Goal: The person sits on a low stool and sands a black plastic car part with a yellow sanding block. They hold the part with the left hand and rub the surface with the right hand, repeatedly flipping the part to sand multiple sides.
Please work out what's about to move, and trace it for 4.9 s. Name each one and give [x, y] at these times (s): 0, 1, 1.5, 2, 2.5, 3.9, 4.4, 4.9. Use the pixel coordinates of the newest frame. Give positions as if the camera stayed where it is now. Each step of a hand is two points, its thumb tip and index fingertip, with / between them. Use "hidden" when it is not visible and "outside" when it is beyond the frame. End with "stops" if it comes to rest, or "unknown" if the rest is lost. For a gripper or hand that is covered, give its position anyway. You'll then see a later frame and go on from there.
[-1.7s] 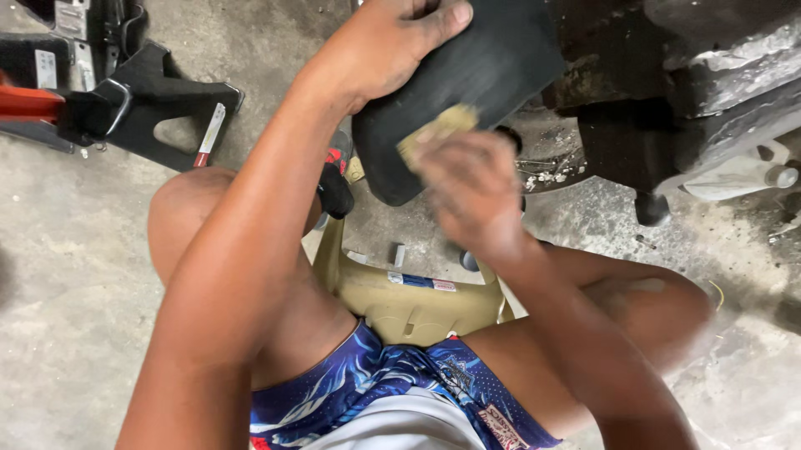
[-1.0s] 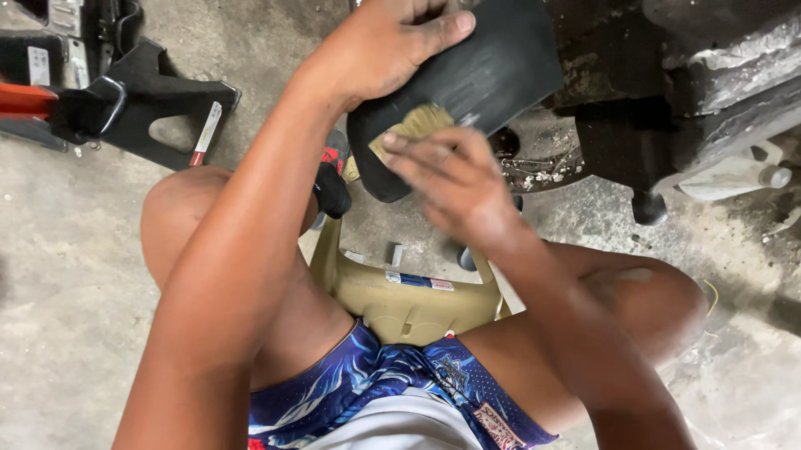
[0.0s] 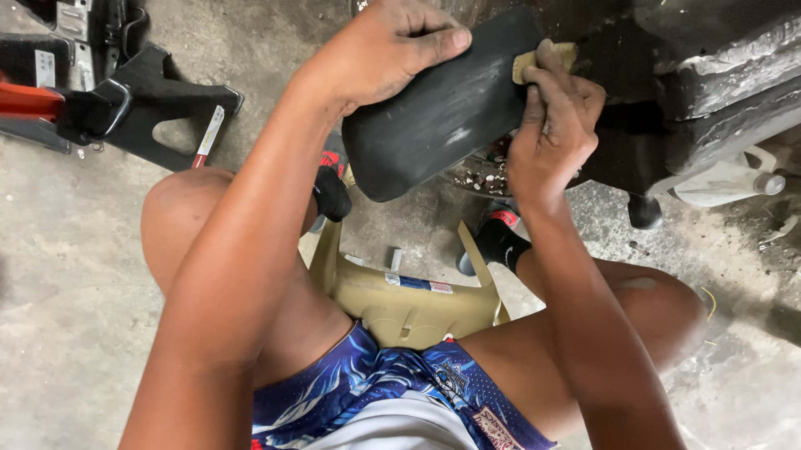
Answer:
black plastic car part: [441, 108] [462, 69] [499, 83] [469, 96] [472, 83] [481, 86] [470, 91] [454, 95]
yellow sanding pad: [543, 63] [419, 131] [479, 150] [584, 66] [503, 128] [456, 145] [579, 87] [499, 101]
left hand: [464, 42]/[463, 54] outside/[472, 5] [506, 4]/[488, 25] [489, 17]/[466, 35] [489, 6]/[466, 29] [515, 9]/[485, 20] [497, 22]/[464, 29] [468, 26]/[434, 39]
right hand: [533, 84]/[528, 65] [443, 166]/[413, 154] [503, 167]/[485, 168] [571, 110]/[577, 75] [503, 175]/[483, 139] [457, 183]/[433, 161] [570, 116]/[555, 93] [505, 133]/[481, 113]

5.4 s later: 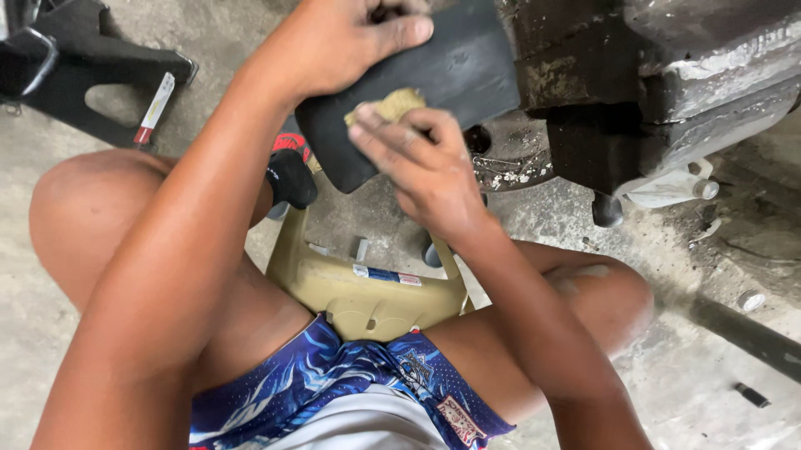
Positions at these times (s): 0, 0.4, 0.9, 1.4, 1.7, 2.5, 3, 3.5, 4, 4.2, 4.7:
black plastic car part: [411, 85] [396, 92] [405, 93] [429, 71] [436, 67] [437, 62] [441, 59] [441, 63] stops
yellow sanding pad: [386, 111] [512, 53] [400, 119] [381, 111] [371, 154] [518, 6] [425, 121] [391, 222] [479, 60] [465, 115] [468, 93]
left hand: [432, 27]/[425, 20] [421, 32]/[426, 30] [430, 40]/[435, 32] outside outside/[434, 15] outside/[438, 14] [407, 5]/[415, 63] [401, 2]/[421, 57] outside/[409, 64] [396, 1]/[406, 63] [390, 8]/[400, 64]
right hand: [404, 162]/[358, 129] [509, 92]/[490, 55] [419, 149]/[385, 132] [401, 159]/[362, 134] [390, 170]/[369, 165] [527, 43]/outside [437, 160]/[412, 124] [421, 247]/[391, 230] [498, 87]/[484, 39] [453, 158]/[458, 111] [516, 104]/[525, 64]

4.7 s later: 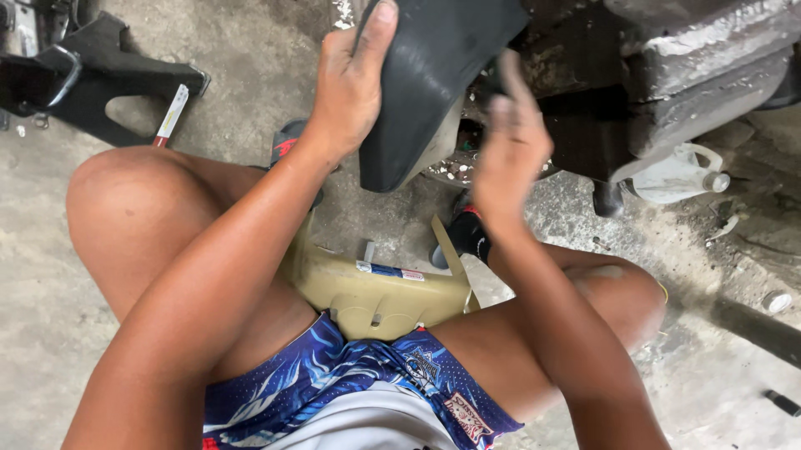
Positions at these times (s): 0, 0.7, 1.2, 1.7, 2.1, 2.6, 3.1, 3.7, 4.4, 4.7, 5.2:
black plastic car part: [432, 67] [428, 75] [430, 68] [428, 76] [434, 65] [431, 70] [441, 90] [469, 185] [448, 160] [429, 169] [413, 169]
yellow sanding pad: [455, 88] [457, 58] [399, 177] [446, 132] [425, 101] [387, 230] [519, 37] [534, 87] [488, 103] [421, 242] [427, 213]
left hand: [381, 14]/[394, 65] [380, 14]/[392, 68] [386, 13]/[400, 23] [379, 14]/[398, 20] [390, 7]/[406, 47] [391, 9]/[402, 65] [366, 100]/[386, 118] [443, 215]/[456, 174] [452, 133]/[444, 157] [417, 140]/[426, 155] [432, 185]/[425, 170]
right hand: [502, 97]/[508, 60] [475, 90]/[462, 57] [407, 202]/[371, 180] [452, 153]/[447, 144] [438, 133]/[409, 103] [409, 249]/[395, 239] [535, 71]/[534, 35] [548, 115]/[549, 90] [482, 138]/[493, 94] [420, 271]/[414, 246] [439, 159]/[446, 120]

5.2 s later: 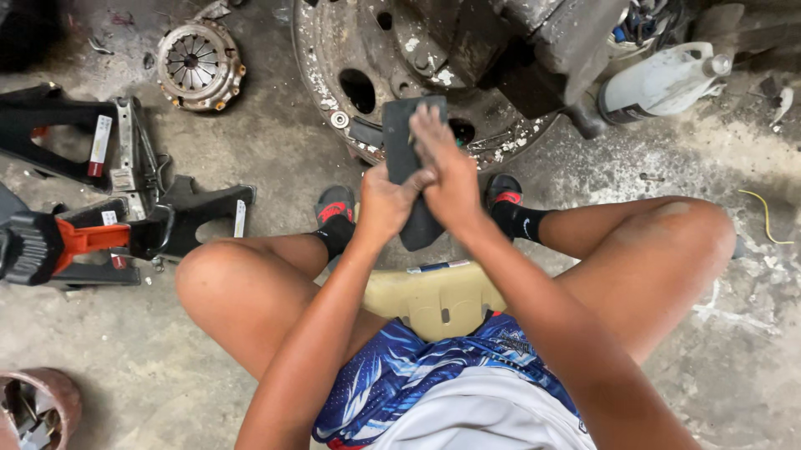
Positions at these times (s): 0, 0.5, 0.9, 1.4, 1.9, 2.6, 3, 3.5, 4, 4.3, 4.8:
black plastic car part: [413, 169] [407, 173] [410, 167] [405, 184] [427, 155] [433, 169] [465, 155] [468, 152] [462, 160] [457, 166] [456, 175]
yellow sanding pad: [436, 196] [429, 169] [422, 153] [419, 163] [488, 145] [518, 163] [528, 151] [542, 139] [532, 145] [442, 161] [494, 164]
left hand: [431, 173]/[424, 167] [384, 154]/[395, 189] [395, 153]/[403, 180] [436, 231]/[396, 177] [431, 184]/[392, 142] [414, 198]/[408, 146] [458, 162]/[435, 111] [445, 168]/[409, 118] [440, 189]/[405, 150] [425, 191]/[404, 150] [441, 203]/[417, 157]
right hand: [426, 150]/[415, 117] [427, 198]/[414, 174] [425, 171]/[423, 154] [431, 190]/[425, 161] [497, 130]/[490, 127] [517, 160]/[516, 136] [517, 149]/[526, 120] [537, 146]/[543, 120] [514, 173]/[529, 135] [425, 196]/[418, 161] [481, 186]/[488, 157]

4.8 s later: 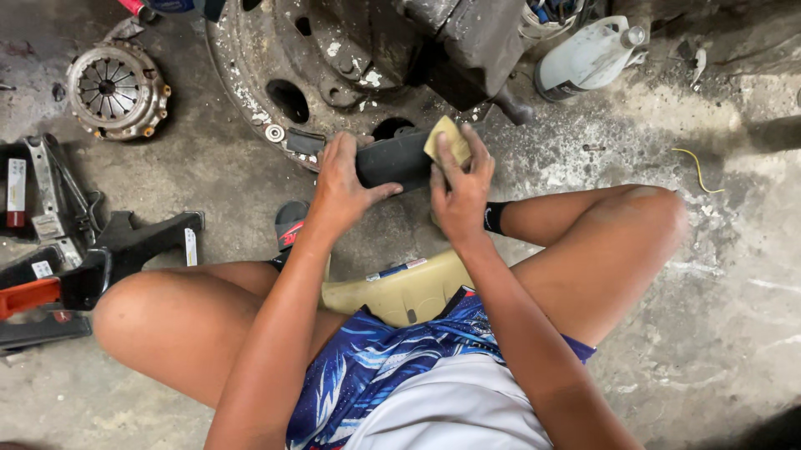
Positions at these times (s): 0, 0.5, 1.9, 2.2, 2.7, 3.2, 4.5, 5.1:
yellow sanding pad: [447, 141] [483, 139] [377, 170] [465, 144] [466, 126] [466, 126] [401, 166] [413, 160]
left hand: [399, 190]/[366, 144] [378, 198]/[348, 150] [378, 188]/[352, 152] [387, 195]/[353, 156] stops
right hand: [438, 167]/[440, 135] [473, 152]/[478, 140] [384, 194]/[380, 172] [456, 154]/[457, 135] [462, 135]/[461, 119] [459, 130]/[457, 120] [402, 186]/[392, 162] [406, 187]/[399, 164]

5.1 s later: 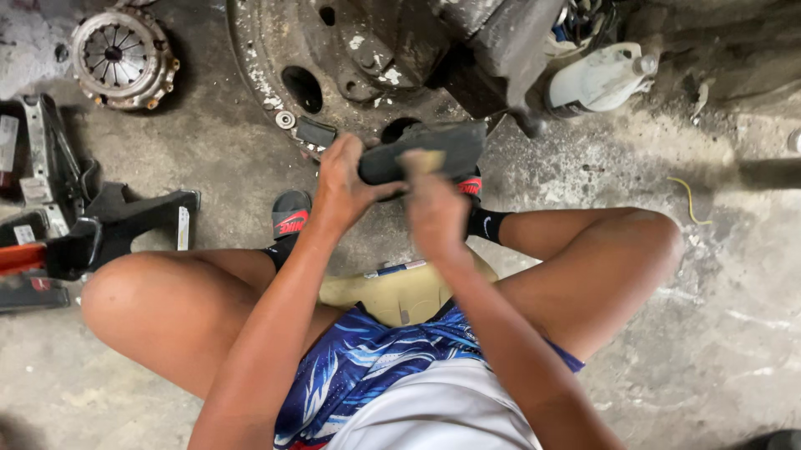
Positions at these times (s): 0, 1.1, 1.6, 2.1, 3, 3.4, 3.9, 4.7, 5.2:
black plastic car part: [422, 151] [420, 149] [420, 150] [418, 156] [430, 152] [411, 139] [405, 138] [408, 149] [405, 147]
yellow sanding pad: [425, 161] [453, 144] [473, 141] [503, 124] [494, 121] [494, 116] [493, 127] [495, 131] [494, 133]
left hand: [401, 189]/[371, 150] [403, 182]/[374, 143] [403, 182]/[370, 145] [396, 187]/[368, 143] [423, 148]/[362, 112] [377, 150]/[328, 115] [436, 173]/[418, 128] [402, 163]/[385, 125] [381, 162]/[351, 123]
right hand: [416, 188]/[411, 164] [444, 156]/[444, 133] [461, 153]/[467, 124] [507, 122]/[512, 93] [486, 128]/[499, 103] [487, 122]/[499, 101] [489, 128]/[499, 107] stops

